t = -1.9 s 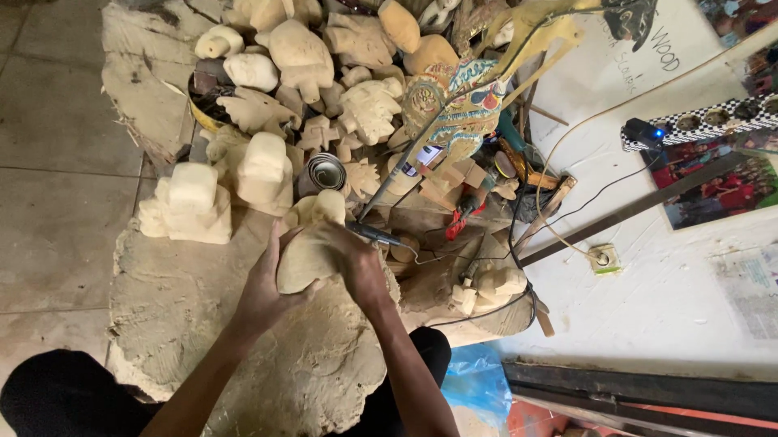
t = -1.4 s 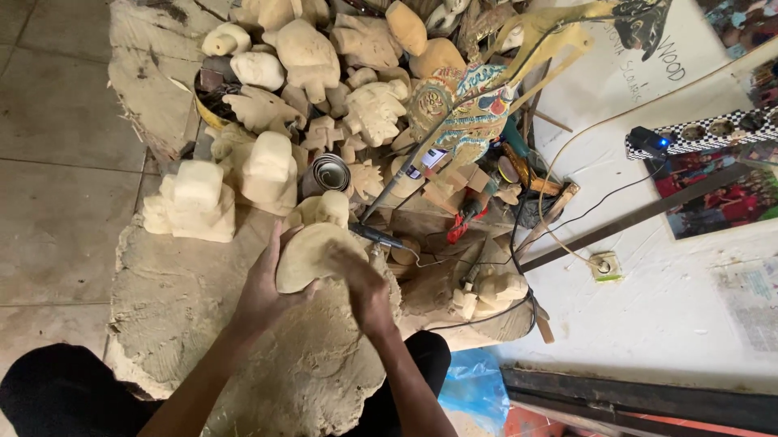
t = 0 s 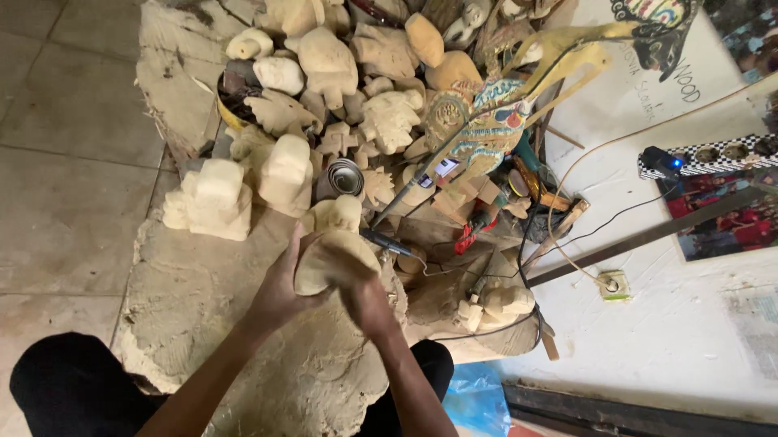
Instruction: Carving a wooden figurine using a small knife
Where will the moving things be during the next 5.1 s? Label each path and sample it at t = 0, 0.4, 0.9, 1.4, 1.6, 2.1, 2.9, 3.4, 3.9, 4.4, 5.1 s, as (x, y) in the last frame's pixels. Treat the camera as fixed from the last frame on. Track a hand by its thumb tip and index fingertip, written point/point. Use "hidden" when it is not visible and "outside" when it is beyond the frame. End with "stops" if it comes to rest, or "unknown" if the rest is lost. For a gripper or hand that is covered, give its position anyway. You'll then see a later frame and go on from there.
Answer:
small piece of sandpaper: (327, 256) (385, 251) (365, 259) (357, 266) (342, 267) (344, 257) (323, 259) (358, 247) (338, 254) (342, 257) (347, 239)
left hand: (336, 295)/(305, 221) (330, 288)/(297, 217) (323, 287)/(299, 229) (334, 290)/(313, 236) (335, 288)/(316, 230) (333, 293)/(318, 230) (334, 279)/(315, 230) (350, 277)/(331, 234) (357, 280)/(337, 233) (346, 267)/(320, 232) (343, 275)/(321, 237)
right hand: (322, 274)/(315, 259) (385, 260)/(377, 245) (365, 265)/(356, 256) (347, 270)/(335, 263) (337, 266)/(320, 263) (333, 266)/(319, 258) (320, 272)/(311, 261) (356, 247)/(348, 235) (331, 265)/(318, 258) (342, 272)/(327, 261) (342, 245)/(326, 236)

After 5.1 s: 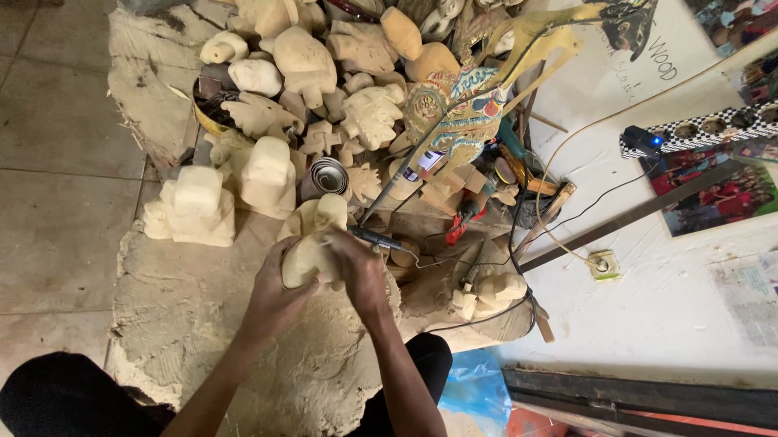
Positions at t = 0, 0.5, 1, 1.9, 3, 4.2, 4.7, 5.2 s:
small piece of sandpaper: (332, 239) (325, 256) (346, 256) (353, 253) (316, 249) (342, 258) (323, 246) (338, 251)
left hand: (329, 276)/(306, 239) (311, 262)/(290, 231) (316, 264)/(300, 222) (321, 280)/(310, 236) (321, 280)/(302, 230) (305, 271)/(300, 218) (322, 273)/(309, 230) (320, 275)/(309, 233)
right hand: (328, 246)/(310, 237) (328, 274)/(316, 268) (328, 268)/(342, 245) (351, 258)/(345, 247) (312, 260)/(308, 260) (337, 257)/(332, 257) (325, 264)/(317, 251) (341, 257)/(332, 243)

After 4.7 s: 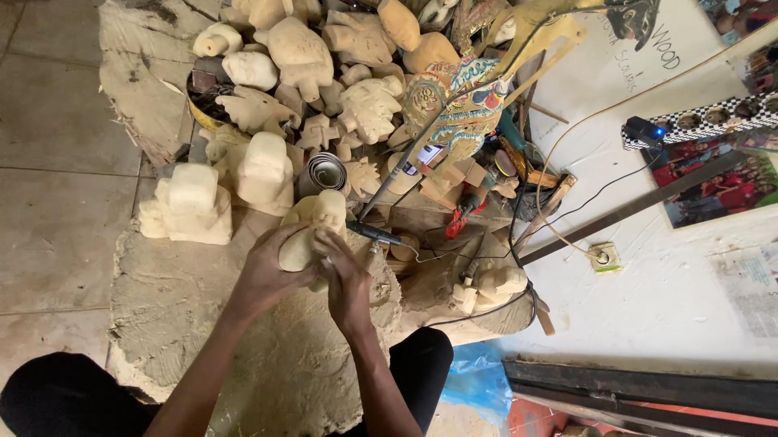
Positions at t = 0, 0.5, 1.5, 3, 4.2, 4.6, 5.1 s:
curved pale wooden figurine: (301, 250) (309, 255) (303, 242) (310, 250) (322, 258) (308, 256) (310, 256)
small piece of sandpaper: (322, 243) (337, 247) (322, 254) (345, 240) (361, 259) (364, 259) (354, 266)
left hand: (322, 271)/(307, 227) (320, 272)/(308, 230) (312, 261)/(294, 222) (313, 270)/(297, 221) (327, 287)/(314, 231) (317, 285)/(317, 231) (321, 283)/(319, 229)
right hand: (325, 261)/(316, 248) (340, 253)/(331, 240) (326, 263)/(313, 250) (347, 246)/(338, 234) (365, 261)/(354, 251) (364, 256)/(353, 252) (344, 262)/(344, 244)

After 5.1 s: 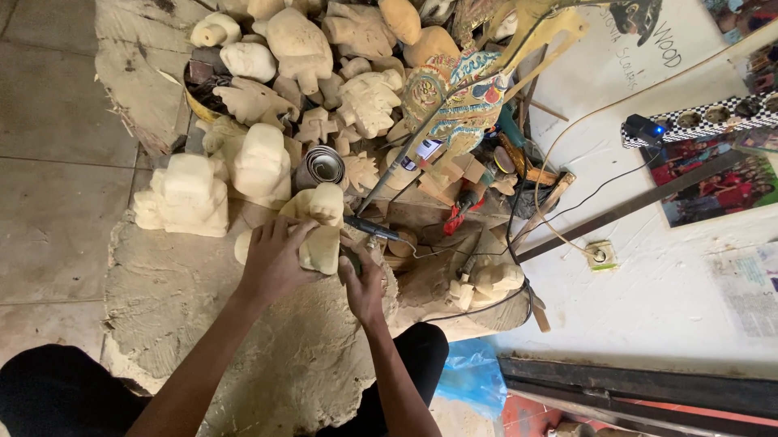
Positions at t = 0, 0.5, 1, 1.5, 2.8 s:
curved pale wooden figurine: (306, 249) (307, 254) (311, 264) (308, 273) (304, 273)
small piece of sandpaper: (350, 260) (349, 262) (349, 263) (355, 268) (321, 245)
left hand: (317, 277)/(316, 222) (323, 275)/(316, 220) (316, 296)/(312, 221) (313, 305)/(324, 242) (325, 269)/(302, 227)
right hand: (340, 256)/(340, 237) (338, 282)/(356, 236) (349, 276)/(362, 250) (349, 268)/(360, 255) (326, 257)/(316, 247)

